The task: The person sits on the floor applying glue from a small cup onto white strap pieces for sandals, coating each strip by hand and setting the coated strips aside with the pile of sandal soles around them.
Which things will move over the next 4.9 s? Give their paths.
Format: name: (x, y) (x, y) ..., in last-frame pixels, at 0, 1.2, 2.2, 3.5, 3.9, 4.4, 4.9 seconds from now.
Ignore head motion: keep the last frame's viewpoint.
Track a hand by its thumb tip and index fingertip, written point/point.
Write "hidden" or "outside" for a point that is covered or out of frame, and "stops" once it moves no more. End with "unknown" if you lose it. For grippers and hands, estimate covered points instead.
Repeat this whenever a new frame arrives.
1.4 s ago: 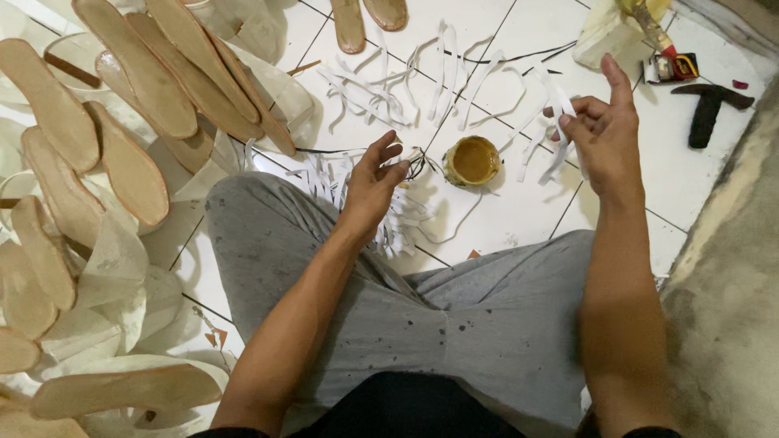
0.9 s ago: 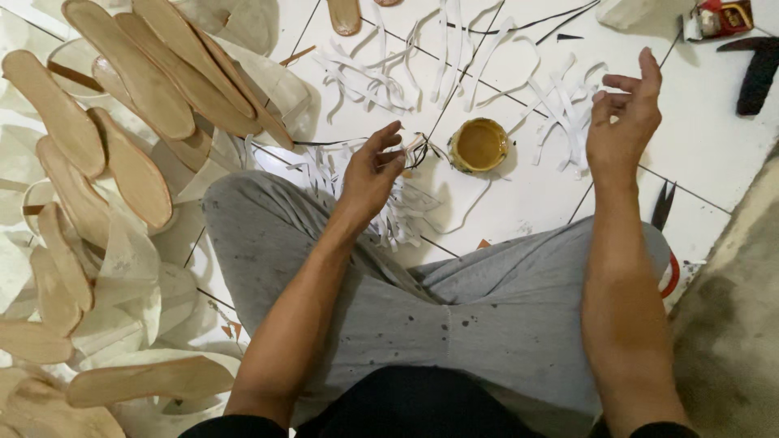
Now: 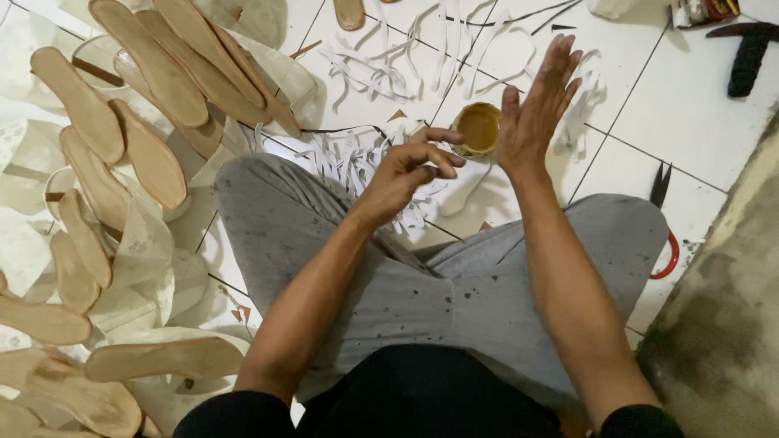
white strap strips: hidden (413, 135) (418, 126) (439, 146) (436, 159) (441, 144) (440, 159)
left hand: (436, 174)/(449, 163) (399, 109)/(396, 97) (407, 128)/(404, 96) (436, 144)/(447, 139) (437, 145)/(446, 137) (432, 146)/(438, 127) (436, 145)/(443, 146)
right hand: (512, 89)/(560, 46) (432, 159)/(433, 118) (443, 157)/(454, 101) (456, 133)/(473, 92) (456, 136)/(472, 96) (451, 137)/(468, 95) (449, 139)/(466, 98)

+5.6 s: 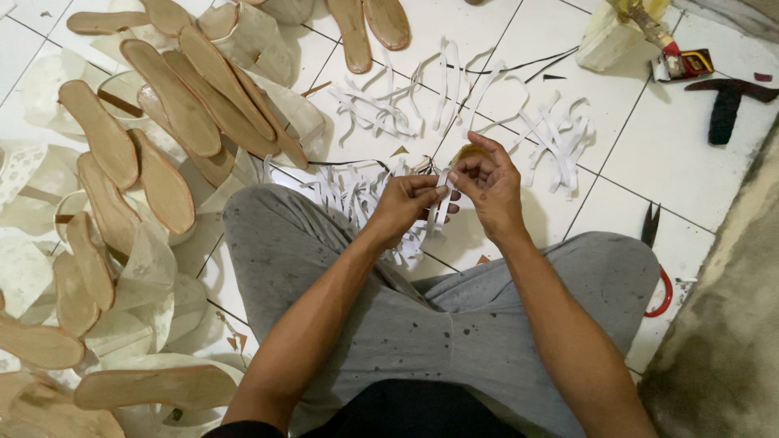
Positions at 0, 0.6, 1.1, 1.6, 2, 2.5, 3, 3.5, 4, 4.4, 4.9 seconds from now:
white strap strips: (441, 201) (438, 203) (425, 192) (426, 191) (428, 198) (426, 182) (404, 166) (404, 179) (395, 173) (400, 165) (446, 180)
left hand: (443, 189)/(453, 186) (440, 190)/(450, 191) (425, 178)/(432, 177) (425, 179)/(433, 175) (431, 183)/(439, 178) (423, 169)/(423, 151) (366, 140)/(354, 125) (386, 152)/(378, 140) (369, 147)/(358, 137) (354, 149)/(319, 136) (440, 187)/(449, 170)
right hand: (452, 175)/(469, 135) (451, 175)/(467, 136) (502, 183)/(479, 153) (480, 181)/(443, 159) (477, 186)/(430, 165) (456, 176)/(461, 130) (444, 178)/(466, 137) (413, 203)/(451, 134) (421, 197)/(431, 156) (443, 179)/(460, 139) (453, 177)/(479, 127)

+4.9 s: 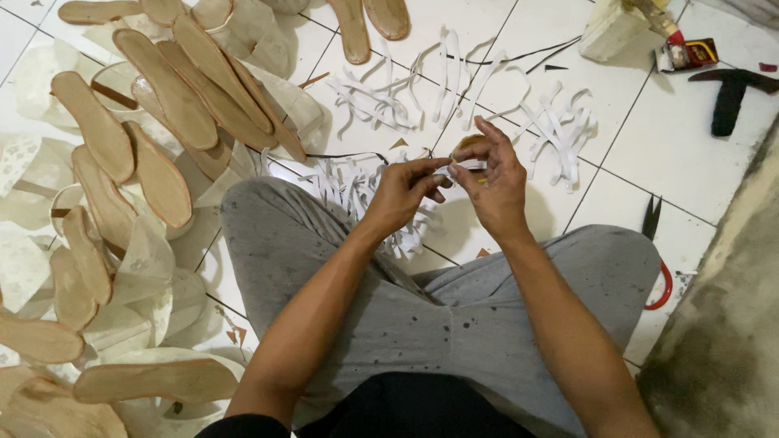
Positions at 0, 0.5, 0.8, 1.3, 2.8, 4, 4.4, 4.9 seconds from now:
white strap strips: (446, 173) (438, 185) (441, 183) (443, 180) (429, 172) (483, 160) (556, 137) (556, 137)
left hand: (440, 179)/(449, 163) (440, 178)/(445, 178) (440, 181)/(445, 171) (444, 186)/(449, 178) (429, 170)/(432, 149) (411, 159)/(390, 131) (403, 157)/(394, 129) (366, 141)/(360, 116)
right hand: (453, 169)/(479, 118) (452, 169)/(480, 119) (453, 168)/(480, 120) (452, 168)/(478, 122) (477, 173)/(440, 139) (478, 157)/(550, 92) (568, 133)/(646, 92) (435, 173)/(438, 132)

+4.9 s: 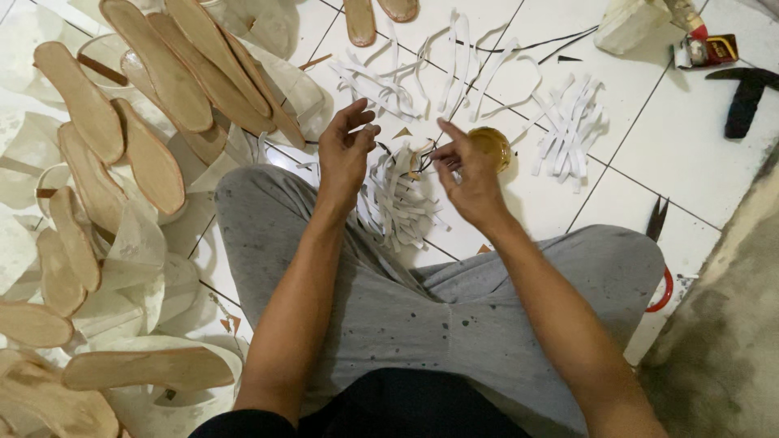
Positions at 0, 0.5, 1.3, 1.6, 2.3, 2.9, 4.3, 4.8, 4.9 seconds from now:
white strap strips: hidden (422, 174) (440, 174) (451, 176) (454, 174) (452, 176) stops
left hand: (369, 128)/(364, 101) (393, 133)/(396, 114) (433, 166)/(429, 161) (433, 184)/(443, 167) (445, 178)/(446, 180) (445, 179)/(446, 168) (446, 179)/(445, 172) (449, 180)/(443, 158) (451, 179)/(449, 148)
right hand: (440, 164)/(444, 122) (420, 197)/(427, 136) (453, 177)/(481, 121) (452, 178)/(471, 129) (470, 166)/(493, 125) (465, 166)/(484, 127) (462, 168)/(475, 133) stops

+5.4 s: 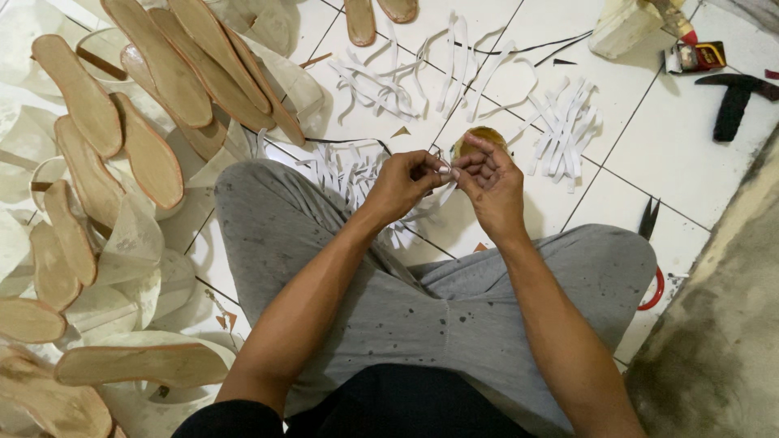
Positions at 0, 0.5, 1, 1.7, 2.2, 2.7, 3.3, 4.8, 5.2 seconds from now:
right hand: (454, 171)/(466, 137) (455, 171)/(469, 137) (454, 173)/(465, 139) (453, 174)/(462, 141) (452, 175)/(462, 141) (453, 174)/(462, 142) (453, 175)/(461, 142) (465, 162)/(482, 130) (466, 166)/(477, 134)

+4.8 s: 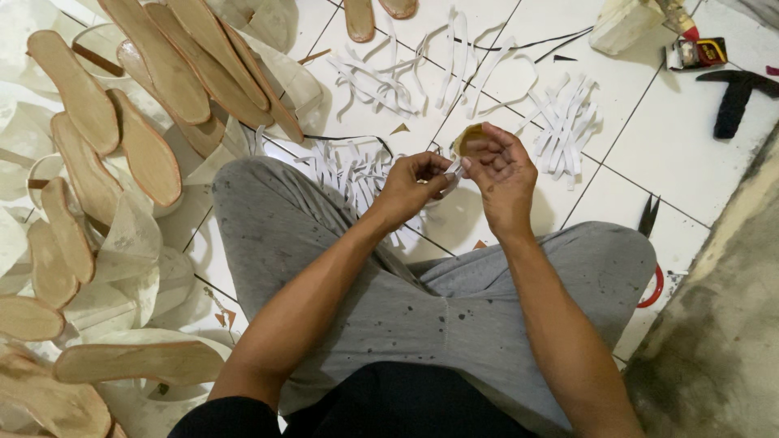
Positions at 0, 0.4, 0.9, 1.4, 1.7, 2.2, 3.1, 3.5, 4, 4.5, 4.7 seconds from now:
white strap strips: (452, 173) (448, 173) (446, 177) (453, 171) (436, 172) (428, 170) (420, 163) (408, 164) (413, 168) (437, 182) (443, 178)
left hand: (451, 176)/(452, 173) (455, 180)/(455, 171) (450, 166)/(459, 168) (453, 173)/(461, 170) (442, 164)/(448, 164) (435, 156)/(442, 155) (425, 144)/(432, 133) (407, 131)/(414, 124) (391, 124)/(370, 106) (425, 148)/(420, 115) (447, 169)/(453, 152)
right hand: (464, 159)/(482, 126) (466, 163)/(476, 130) (465, 160)/(480, 130) (464, 162)/(479, 129) (500, 161)/(486, 129) (492, 172)/(467, 152) (453, 171)/(473, 115) (437, 172)/(442, 138) (433, 188)/(447, 135) (441, 183)/(453, 135) (446, 179)/(456, 135)

